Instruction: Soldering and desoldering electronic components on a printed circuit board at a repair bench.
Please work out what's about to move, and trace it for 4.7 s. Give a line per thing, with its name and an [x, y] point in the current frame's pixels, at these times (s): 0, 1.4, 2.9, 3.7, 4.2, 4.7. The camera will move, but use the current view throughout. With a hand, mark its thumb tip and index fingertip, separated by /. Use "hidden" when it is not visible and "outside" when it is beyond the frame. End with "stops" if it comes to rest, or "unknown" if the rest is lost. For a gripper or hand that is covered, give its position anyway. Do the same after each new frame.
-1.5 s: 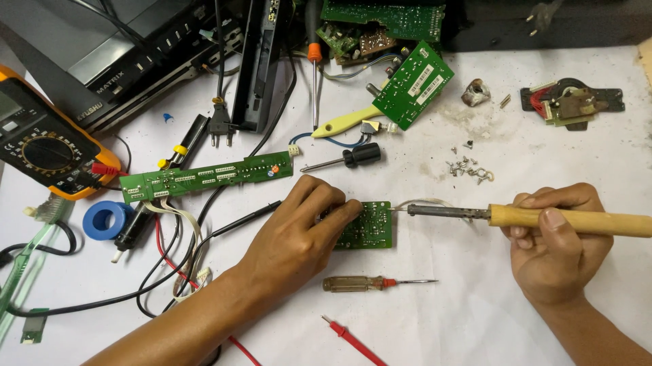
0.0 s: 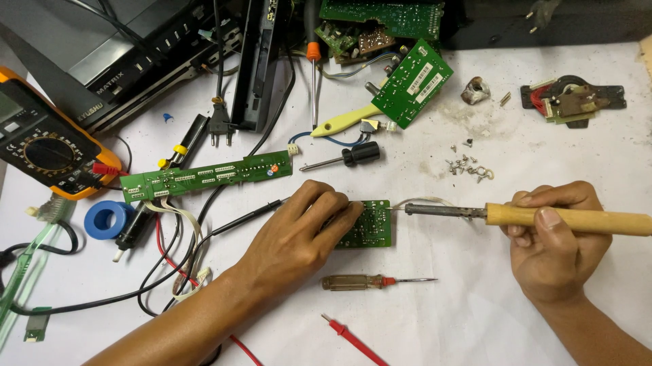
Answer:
soldering iron with wooden handle: [507, 215] [504, 215] [506, 213] [533, 194] [546, 190] [549, 191]
thin piece of solder wire: hidden hidden hidden [303, 215] [306, 217] [325, 226]
left hand: [341, 207]/[355, 201] [342, 208]/[355, 202] [320, 201]/[351, 201] [329, 200]/[337, 201] [286, 233]/[292, 224] [304, 236]/[305, 228]
right hand: [544, 212]/[537, 211] [541, 211]/[536, 210] [544, 209]/[536, 208] [570, 190]/[559, 192] [586, 189]/[576, 191] [591, 190]/[578, 191]

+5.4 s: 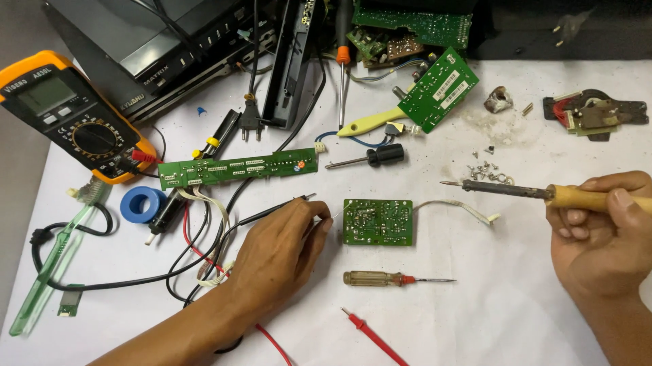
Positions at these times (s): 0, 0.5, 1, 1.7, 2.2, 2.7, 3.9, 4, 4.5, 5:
soldering iron with wooden handle: [567, 197] [565, 197] [559, 201] [557, 204] [531, 218] [490, 255] [473, 264] [472, 265] [465, 267] [463, 266]
left hand: [325, 223]/[325, 217] [326, 230]/[324, 225] [329, 236]/[327, 232] [329, 230]/[330, 224] [323, 223]/[326, 218] [321, 235]/[335, 215] [334, 227]/[333, 221] stops
right hand: [610, 196]/[593, 198] [609, 198]/[591, 195] [603, 204]/[588, 199] [600, 207]/[585, 202] [573, 221]/[572, 218] [519, 274]/[530, 258] [501, 285]/[513, 271] [498, 282]/[507, 271] [491, 292]/[508, 273] [484, 287]/[507, 271]

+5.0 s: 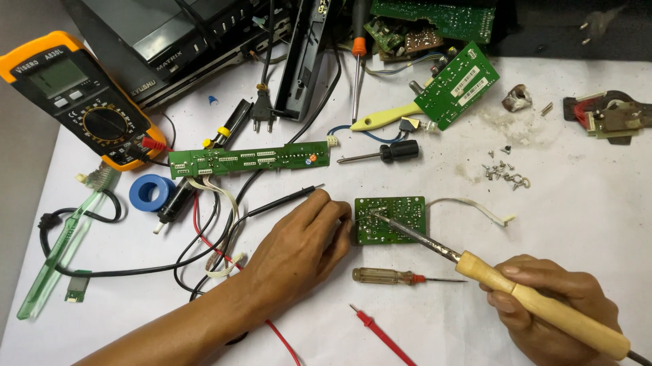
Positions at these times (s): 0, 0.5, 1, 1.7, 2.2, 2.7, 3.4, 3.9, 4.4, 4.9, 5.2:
right hand: [498, 290]/[522, 275] [497, 289]/[523, 276] [498, 297]/[522, 278] [498, 294]/[522, 277] [501, 293]/[525, 276] [499, 290]/[522, 275] [499, 299]/[521, 280] [500, 295]/[520, 276] [500, 294]/[520, 275] [509, 298]/[525, 277] [511, 295]/[526, 277]

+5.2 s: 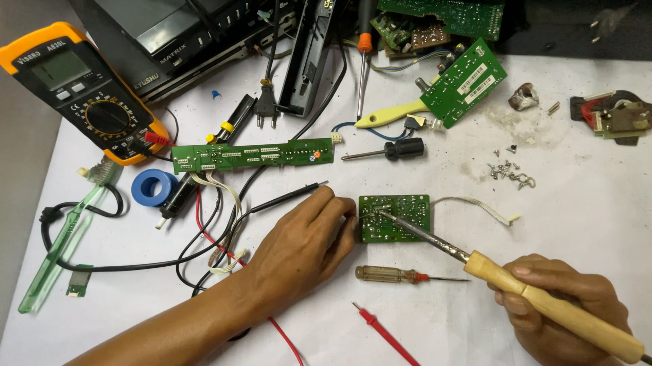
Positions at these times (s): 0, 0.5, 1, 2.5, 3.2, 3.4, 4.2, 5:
soldering iron with wooden handle: [484, 268] [538, 239] [546, 224] [550, 218] [573, 203] [622, 180] [606, 195] [536, 249]
thin piece of solder wire: [367, 213] [361, 209] [353, 206] [355, 207] [352, 189] [357, 178] [356, 210] [364, 228]
left hand: [353, 220]/[350, 216] [349, 216]/[348, 210] [336, 215]/[337, 209] [341, 209]/[337, 201] [338, 208]/[335, 204] [341, 210]/[336, 205] [343, 216]/[341, 210] [344, 224]/[349, 221]
right hand: [515, 295]/[530, 278] [589, 253]/[583, 246] [593, 233]/[589, 229] [598, 226]/[595, 223] [629, 212]/[611, 204] outside/[647, 195] outside/[641, 199] [607, 261]/[576, 251]

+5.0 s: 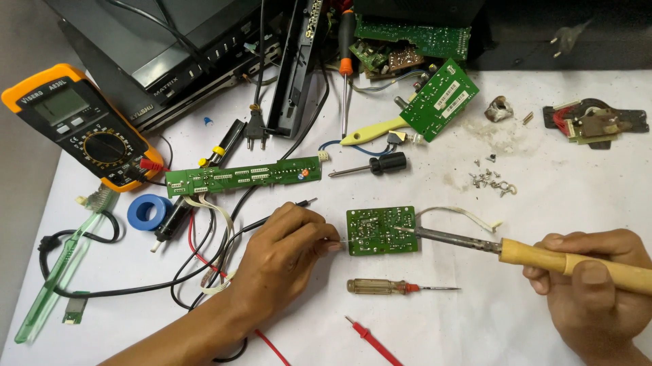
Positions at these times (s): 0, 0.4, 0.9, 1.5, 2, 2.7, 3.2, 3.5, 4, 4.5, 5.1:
soldering iron with wooden handle: [520, 253] [503, 260] [493, 264] [549, 229] outside [615, 141] [592, 138] [591, 137] [597, 136] stops
thin piece of solder wire: [350, 241] [352, 246] [354, 251] [354, 249] [370, 230] hidden hidden hidden hidden hidden hidden
left hand: [332, 238]/[336, 235] [332, 240]/[336, 239] [334, 241]/[338, 242] [336, 242]/[339, 241] [357, 232]/[355, 227] [474, 88]/[477, 93] [480, 91]/[477, 93] [475, 88]/[474, 95] [480, 88]/[474, 91] [477, 91]/[478, 93] [472, 92]/[476, 94]
right hand: [585, 261]/[559, 254] [558, 256]/[545, 255] [547, 264]/[534, 259] [617, 232]/[591, 231] outside outside [629, 146]/[632, 144] [626, 147]/[627, 142] [636, 146]/[638, 141] stops

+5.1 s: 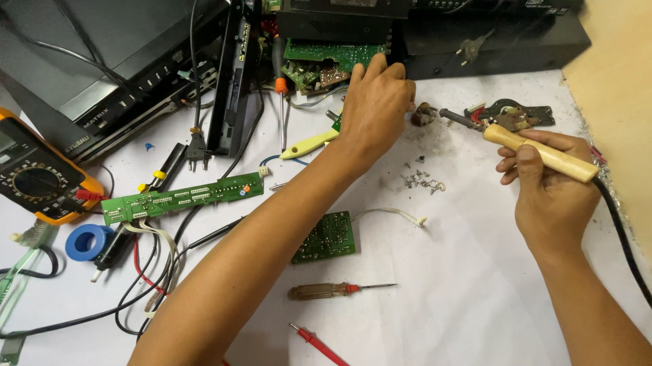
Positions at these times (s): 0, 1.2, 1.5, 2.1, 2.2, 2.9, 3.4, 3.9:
soldering iron with wooden handle: [498, 135] [501, 135] [500, 134] [500, 136] [501, 135] [499, 140] [485, 185] [431, 223]
thin piece of solder wire: hidden hidden hidden hidden hidden [351, 141] [290, 225] [276, 250]
left hand: [400, 102]/[404, 104] [405, 101]/[403, 101] [399, 102]/[403, 103] [399, 103]/[403, 106] [400, 101]/[404, 105] [342, 142]/[339, 144] [270, 231]/[271, 230] [264, 255]/[264, 248]
right hand: [527, 141]/[533, 136] [530, 141]/[536, 137] [531, 142]/[536, 136] [529, 142]/[535, 138] [529, 142]/[536, 137] [530, 146]/[534, 141] [545, 177]/[512, 186] [474, 215]/[461, 219]

